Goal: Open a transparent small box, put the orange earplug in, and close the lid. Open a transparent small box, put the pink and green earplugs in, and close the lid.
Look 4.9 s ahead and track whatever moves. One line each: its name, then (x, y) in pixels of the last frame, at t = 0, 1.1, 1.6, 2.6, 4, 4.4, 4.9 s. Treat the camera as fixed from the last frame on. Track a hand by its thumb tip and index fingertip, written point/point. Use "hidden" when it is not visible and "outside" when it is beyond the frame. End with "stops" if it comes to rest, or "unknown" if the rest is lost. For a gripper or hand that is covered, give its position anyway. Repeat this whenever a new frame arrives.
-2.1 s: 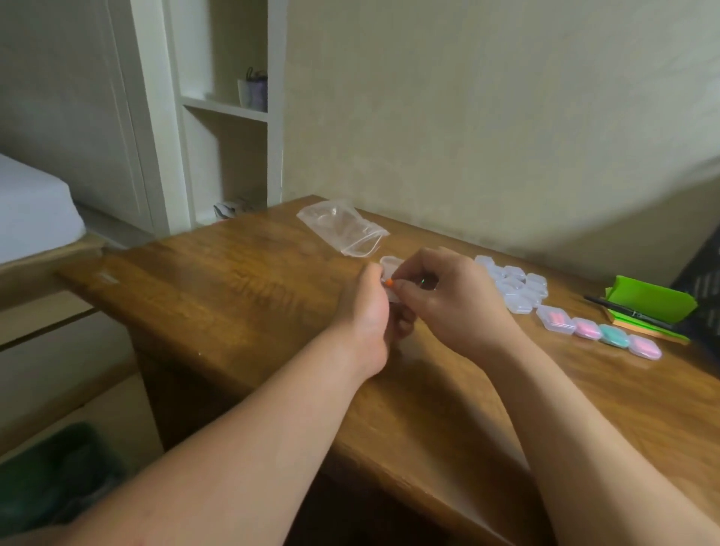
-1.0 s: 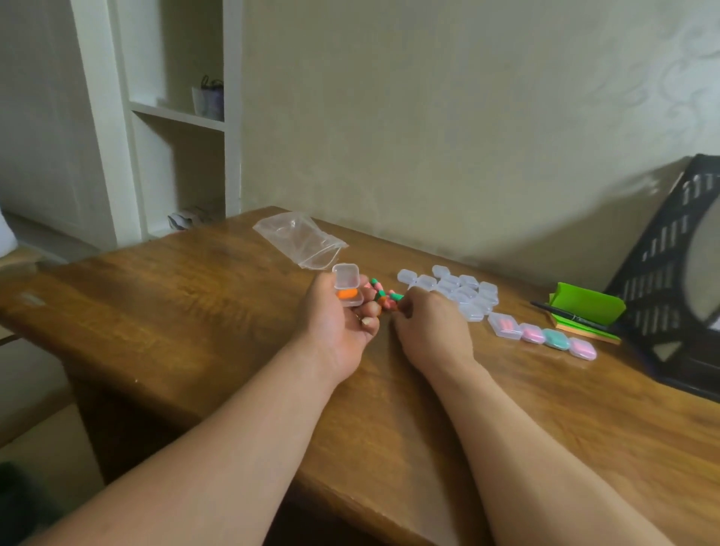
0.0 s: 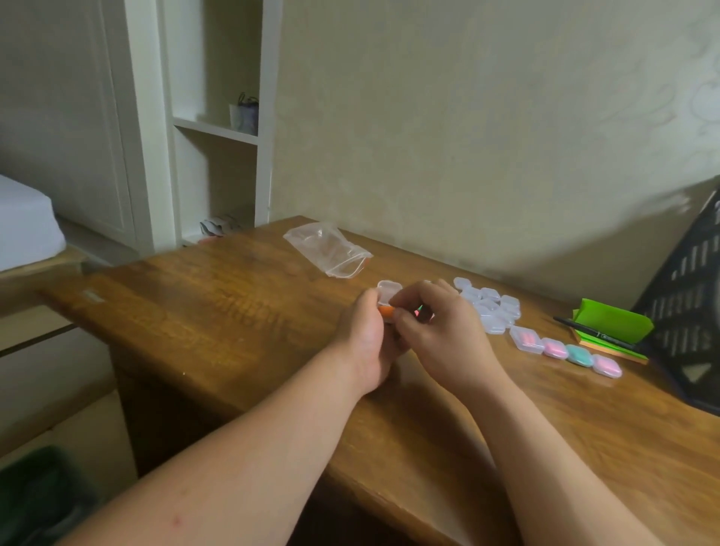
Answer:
small transparent box: (389, 301) (442, 311) (445, 308) (519, 349) (611, 381) stops
small transparent box: hidden hidden hidden hidden (489, 325) (480, 342) (486, 334)
left hand: (377, 298)/(414, 303) (434, 302)/(471, 308) (428, 297)/(469, 303) (513, 329)/(510, 336) (453, 313)/(458, 308) (454, 314)/(460, 311) (470, 322)/(478, 317)
right hand: (395, 310)/(391, 310) (446, 312)/(452, 302) (448, 307)/(452, 302) (513, 354)/(520, 339) (490, 329)/(488, 310) (467, 337)/(467, 332) (490, 322)/(489, 323)

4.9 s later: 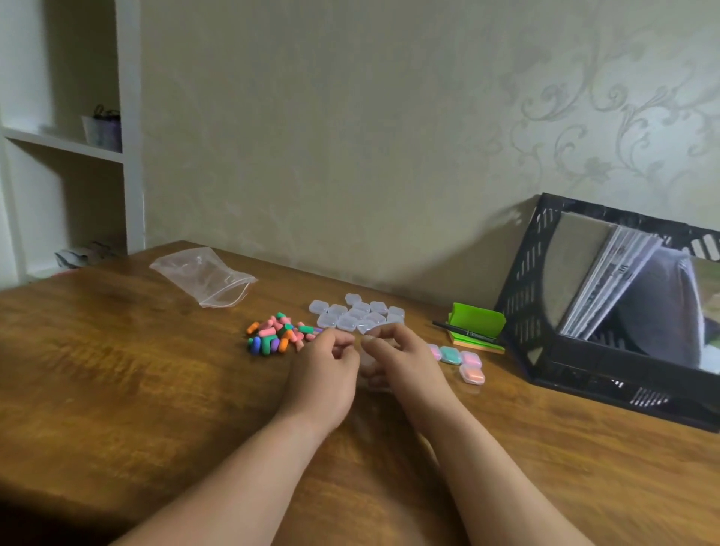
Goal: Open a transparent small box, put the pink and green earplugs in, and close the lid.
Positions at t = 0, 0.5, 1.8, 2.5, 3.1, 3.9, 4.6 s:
small transparent box: (362, 350) (360, 343) (366, 347) (365, 352) (365, 356) (309, 337) (289, 338)
left hand: (347, 340)/(355, 334) (355, 334)/(359, 340) (372, 342)/(363, 331) (374, 349)/(370, 340) (351, 350)/(352, 344) (298, 321)/(325, 338) (277, 323)/(307, 335)
right hand: (364, 338)/(365, 338) (373, 327)/(366, 330) (367, 341)/(361, 352) (370, 349)/(362, 358) (385, 344)/(374, 342) (363, 334)/(353, 342) (321, 336)/(321, 335)

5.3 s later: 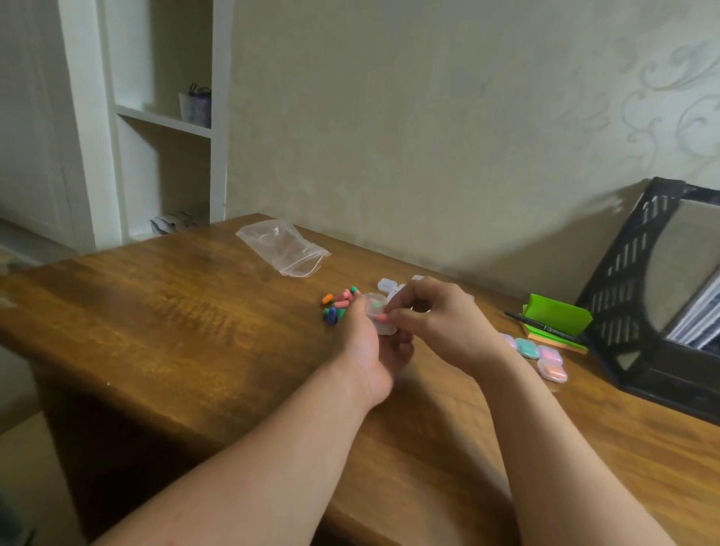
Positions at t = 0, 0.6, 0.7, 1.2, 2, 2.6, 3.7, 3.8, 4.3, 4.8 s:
small transparent box: (379, 314) (348, 311) (347, 311) (346, 311) (344, 311) (345, 311) (374, 308) (376, 308) (382, 309) (383, 311)
pink and green earplug: (380, 317) (351, 318) (350, 318) (351, 318) (347, 319) (349, 319) (373, 321) (375, 321) (377, 317) hidden
left hand: (367, 297)/(404, 304) (343, 306)/(371, 305) (337, 307)/(370, 306) (338, 308)/(368, 305) (332, 310)/(364, 304) (336, 309)/(364, 306) (362, 296)/(397, 302) (361, 297)/(395, 302) (372, 301)/(397, 303) (367, 299)/(407, 302)
right hand: (387, 316)/(391, 316) (409, 312)/(400, 305) (404, 313)/(395, 301) (379, 303)/(376, 299) (398, 308)/(391, 291) (375, 321)/(369, 302) (378, 318)/(383, 321) (378, 316)/(384, 320) (378, 336)/(390, 282) (382, 315)/(386, 294)

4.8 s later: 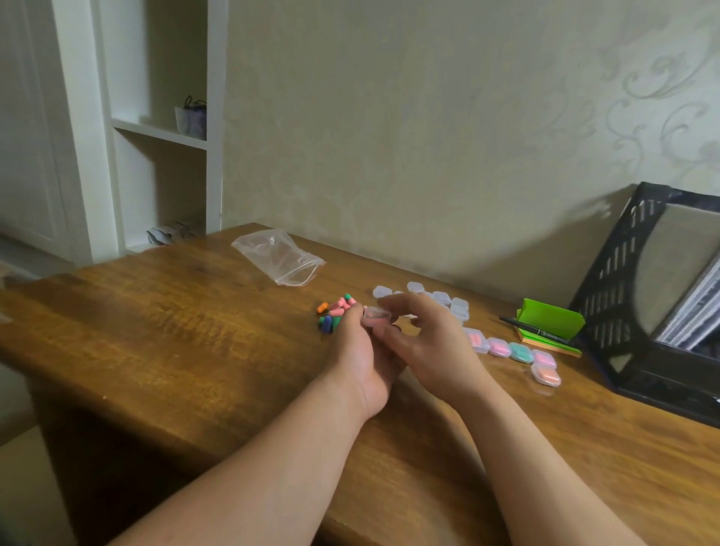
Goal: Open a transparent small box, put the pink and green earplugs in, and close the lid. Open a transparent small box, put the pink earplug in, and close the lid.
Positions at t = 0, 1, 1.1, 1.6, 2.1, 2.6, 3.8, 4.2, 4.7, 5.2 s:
small transparent box: (376, 319) (416, 319) (430, 312) (529, 365) (532, 362) (523, 371) stops
left hand: (361, 307)/(400, 310) (405, 304)/(424, 317) (406, 306)/(421, 317) (410, 315)/(416, 322) (395, 315)/(406, 317) (280, 303)/(333, 303) (435, 344)/(426, 318) (438, 341)/(435, 325) (445, 350)/(439, 341) (436, 344)/(429, 339)
right hand: (376, 323)/(379, 302) (407, 322)/(408, 313) (427, 318)/(426, 306) (509, 361)/(511, 354) (512, 355)/(517, 345) (424, 337)/(420, 320) (435, 343)/(429, 343) (437, 340)/(429, 346) (441, 353)/(431, 349) (432, 343)/(423, 349)

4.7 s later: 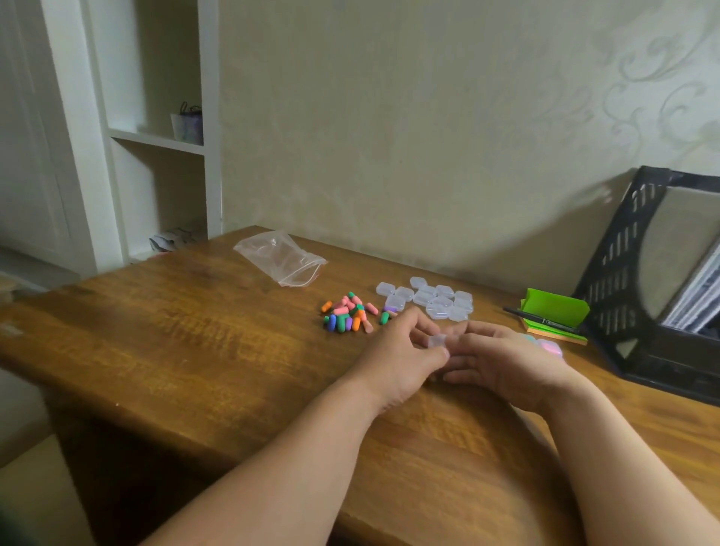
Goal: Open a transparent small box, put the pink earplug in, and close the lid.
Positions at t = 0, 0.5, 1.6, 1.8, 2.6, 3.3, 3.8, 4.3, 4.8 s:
small transparent box: (438, 342) (435, 337) (337, 315) (331, 318) (370, 317) (354, 313) (321, 314) (325, 313) (365, 314)
pink earplug: hidden hidden (369, 309) (369, 309) (397, 286) (355, 321) (327, 322) (332, 323) (365, 321)
left hand: (450, 344)/(444, 335) (441, 338)/(434, 333) (338, 308)/(357, 307) (328, 314)/(350, 308) (358, 303)/(389, 309) (351, 305)/(376, 303) (320, 311)/(343, 300) (323, 312)/(346, 302) (358, 308)/(387, 307)
right hand: (447, 346)/(436, 343) (437, 337)/(428, 343) (406, 318)/(400, 319) (388, 309)/(383, 293) (397, 285)/(403, 288) (394, 305)/(388, 308) (381, 307)/(378, 295) (363, 298)/(357, 301) (420, 296)/(414, 296)

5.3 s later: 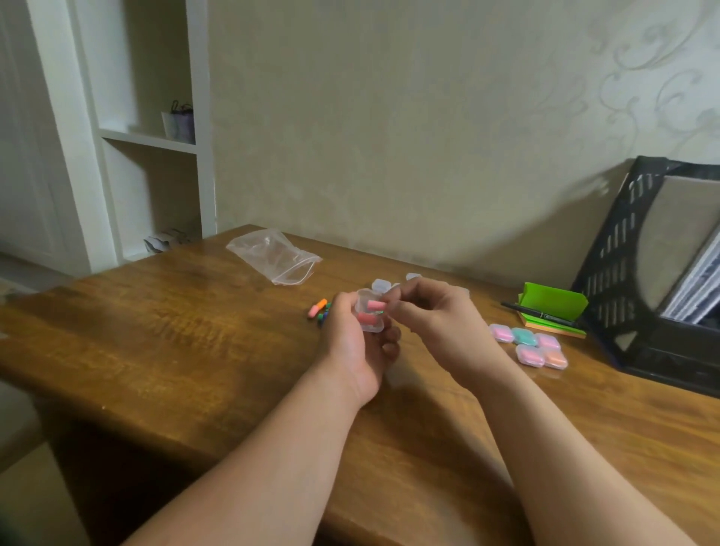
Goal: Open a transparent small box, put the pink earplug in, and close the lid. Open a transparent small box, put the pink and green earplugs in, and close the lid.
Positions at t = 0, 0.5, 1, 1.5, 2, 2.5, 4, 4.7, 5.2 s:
small transparent box: (369, 311) (364, 311) (366, 308) (371, 310) (381, 307) (426, 305) (509, 351) stops
pink earplug: (376, 305) (367, 318) (367, 317) hidden hidden hidden hidden hidden hidden
left hand: (367, 305)/(391, 304) (363, 309)/(385, 308) (356, 296)/(390, 298) (358, 293)/(390, 302) (367, 293)/(403, 305) (399, 292)/(406, 304) (395, 317)/(408, 320) (396, 326)/(403, 318) (422, 328)/(414, 312)
right hand: (394, 309)/(392, 314) (390, 313)/(386, 306) (365, 332)/(370, 272) (371, 312)/(367, 303) (383, 306)/(384, 304) (419, 315)/(418, 298) (415, 315)/(423, 299) (415, 328)/(417, 320) (427, 311)/(416, 321)

